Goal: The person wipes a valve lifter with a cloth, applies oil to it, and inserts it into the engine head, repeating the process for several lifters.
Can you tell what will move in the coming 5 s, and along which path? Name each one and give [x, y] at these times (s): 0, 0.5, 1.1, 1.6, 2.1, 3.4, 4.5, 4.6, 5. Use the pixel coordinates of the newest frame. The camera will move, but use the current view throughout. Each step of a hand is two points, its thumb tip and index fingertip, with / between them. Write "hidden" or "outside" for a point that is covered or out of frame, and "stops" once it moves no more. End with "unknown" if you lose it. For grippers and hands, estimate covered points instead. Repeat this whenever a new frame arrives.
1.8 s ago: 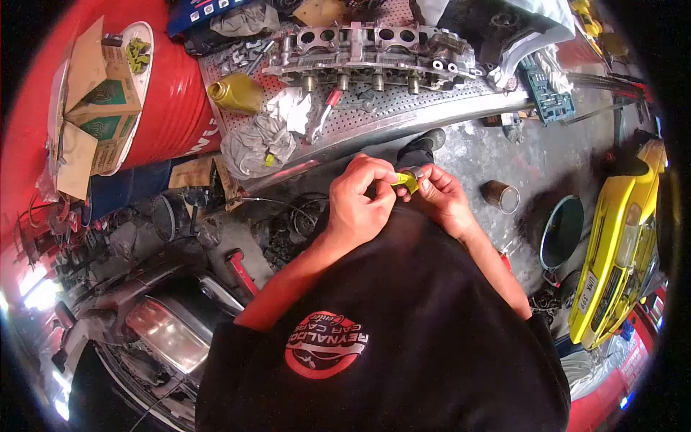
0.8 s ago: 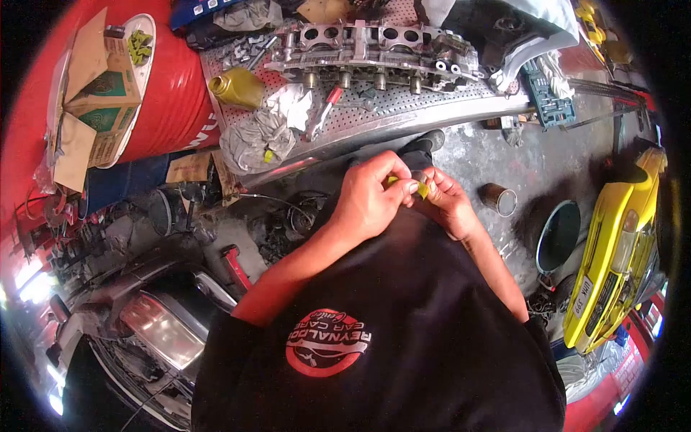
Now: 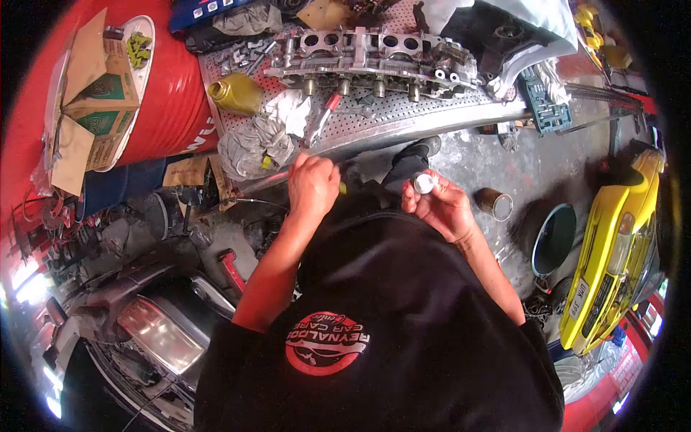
metal valve lifter: [423, 184] [397, 171] [336, 113] [284, 119] hidden [378, 132] [379, 120] [376, 125] [379, 119]
small yellow abrasive strip: [342, 188] [261, 164] hidden hidden [246, 173] hidden hidden hidden hidden
white cloth: [288, 111] [288, 111] [290, 98] [280, 102] [300, 106] [332, 135] [290, 108] stops
left hand: [334, 167]/[328, 168] [269, 172]/[252, 160] [277, 114]/[274, 113] [277, 110]/[272, 115] [299, 114]/[291, 108] [330, 142]/[325, 136] [381, 119]/[382, 122] [380, 123]/[380, 126] [378, 121]/[378, 120]
right hand: [441, 173]/[421, 179] [403, 171]/[401, 170] [338, 117]/[332, 116] [288, 124]/[282, 120] [310, 109]/[299, 114] [379, 128]/[376, 135] [403, 130]/[403, 126] [403, 130]/[402, 126] [400, 125]/[400, 122]

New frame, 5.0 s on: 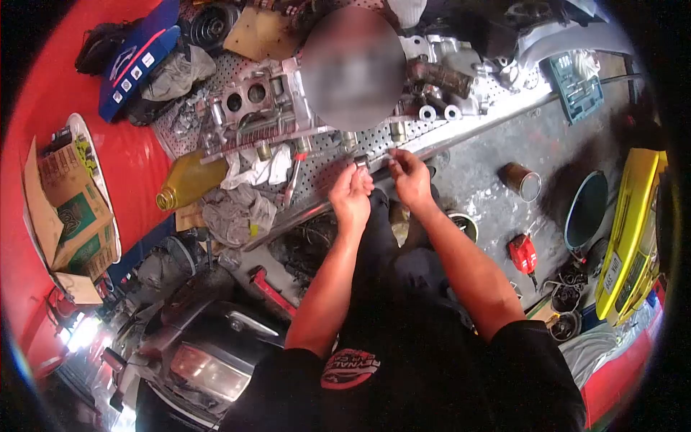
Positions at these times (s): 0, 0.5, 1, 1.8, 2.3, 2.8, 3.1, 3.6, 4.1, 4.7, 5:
metal valve lifter: [361, 162] [353, 172] [362, 189] [370, 206] [371, 228] [340, 271] [333, 308] [357, 344] [375, 351] [368, 352] [373, 345]
left hand: [360, 167]/[360, 162] [351, 175]/[353, 170] [361, 188]/[365, 188] [369, 214]/[370, 206] [367, 238]/[375, 233] [322, 283]/[337, 277] [326, 299]/[342, 298] [347, 352]/[351, 347] [365, 362]/[369, 354] [358, 358]/[363, 354] [363, 360]/[364, 349]
right hand: [391, 160]/[390, 152] [388, 163]/[387, 158] [372, 194]/[370, 176] [384, 202]/[377, 192] [385, 231]/[385, 223] [351, 268]/[344, 253] [339, 325]/[334, 278] [362, 356]/[364, 297] [373, 364]/[366, 323] [369, 362]/[358, 326] [376, 334]/[376, 309]

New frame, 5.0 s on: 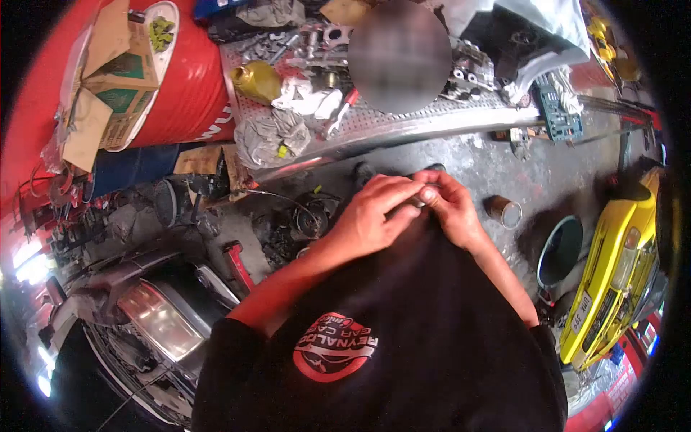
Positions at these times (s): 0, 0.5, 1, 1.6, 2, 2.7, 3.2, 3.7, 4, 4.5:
metal valve lifter: [418, 199] [412, 148] [364, 119] [365, 127] [403, 116] [395, 135] [397, 173] [494, 179] [501, 185] [493, 169]
left hand: [410, 208]/[419, 183] [408, 151]/[401, 147] [364, 119]/[367, 123] [364, 137]/[364, 137] [401, 122]/[400, 117] [391, 141]/[392, 134] [394, 176]/[401, 177] [500, 182]/[491, 184] [498, 187]/[487, 184] [492, 173]/[481, 168]
right hand: [422, 188]/[418, 176] [419, 144]/[421, 144] [425, 150]/[420, 151] [469, 174]/[466, 179] [429, 122]/[420, 115] [407, 137]/[397, 129] [400, 170]/[396, 170] [496, 164]/[490, 176] [501, 172]/[497, 180] [485, 153]/[482, 159]

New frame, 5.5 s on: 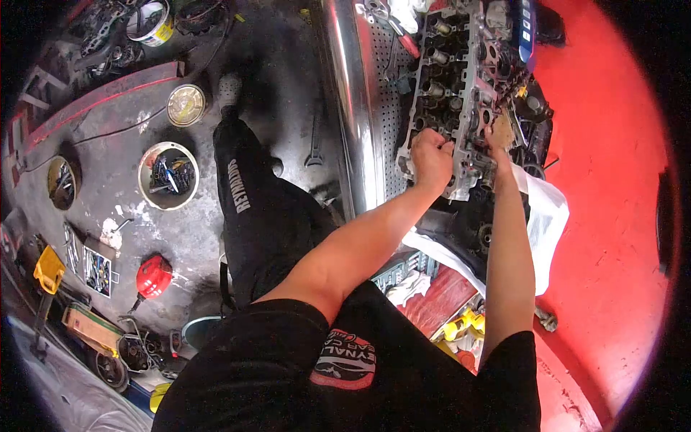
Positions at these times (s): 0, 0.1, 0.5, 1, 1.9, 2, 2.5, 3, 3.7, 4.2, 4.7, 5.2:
left hand: [449, 144]/[439, 143] [448, 143]/[438, 143] [450, 145]/[443, 144] [448, 145]/[442, 135] [447, 149]/[447, 134] [448, 146]/[447, 132] [449, 147]/[448, 132] [449, 145]/[448, 133] [438, 156]/[449, 140] [437, 164]/[447, 138] [440, 158]/[452, 143] [437, 161]/[441, 136]

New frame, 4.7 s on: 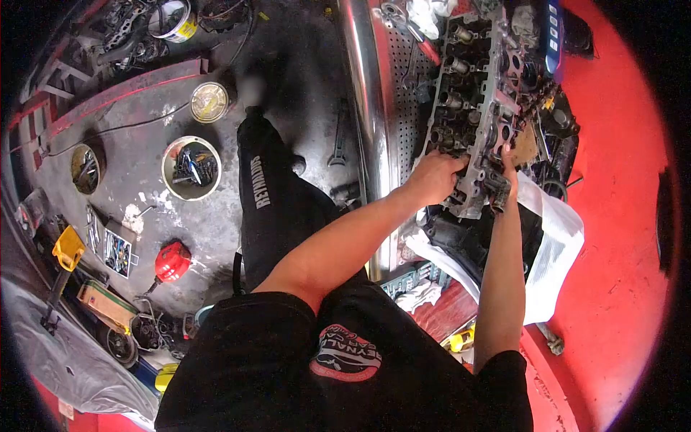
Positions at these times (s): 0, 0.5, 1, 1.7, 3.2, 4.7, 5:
metal valve lifter: [461, 159] [460, 159] [460, 160] [458, 164] [549, 90] [480, 53] [509, 41]
left hand: [453, 174]/[467, 158] [451, 176]/[456, 151] [457, 168]/[452, 156] [462, 165]/[457, 155] [552, 93]/[563, 87] unknown
right hand: [506, 145]/[490, 148] [506, 147]/[493, 146] [505, 146]/[495, 144] [506, 146]/[495, 146] [546, 102]/[533, 88] [476, 29]/[472, 41] [500, 26]/[514, 38]

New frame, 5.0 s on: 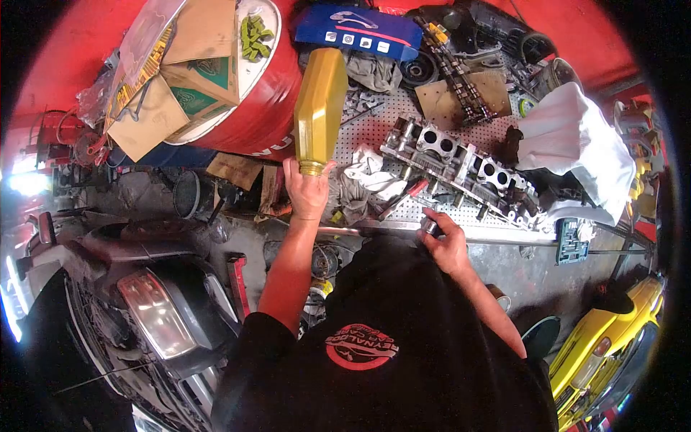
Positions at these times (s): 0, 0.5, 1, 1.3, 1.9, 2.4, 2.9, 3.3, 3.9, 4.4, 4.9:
metal valve lifter: [431, 227] [432, 221] [432, 217] [437, 217] [438, 212] [436, 203] [432, 196] [438, 212] [498, 266] [503, 248] [494, 216]
yellow oil bottle: [320, 109] [307, 94] [329, 113] [311, 82] [321, 100] [349, 138] [345, 143] [345, 143] hidden hidden hidden
left hand: [332, 163]/[322, 158] [330, 151]/[318, 146] [328, 161]/[320, 157] [329, 140]/[317, 136] [323, 140]/[311, 139] [344, 151]/[335, 139] [406, 210]/[427, 182] [433, 227]/[436, 202] [500, 277]/[499, 264] [508, 251]/[498, 245] [499, 217]/[488, 217]
right hand: [421, 232]/[426, 212] [422, 227]/[428, 216] [422, 222]/[429, 212] [425, 221]/[432, 214] [427, 215]/[434, 210] [428, 210]/[434, 197] [416, 198]/[425, 186] [432, 223]/[440, 208] [499, 272]/[499, 263] [509, 255]/[504, 245] [508, 170]/[506, 156]

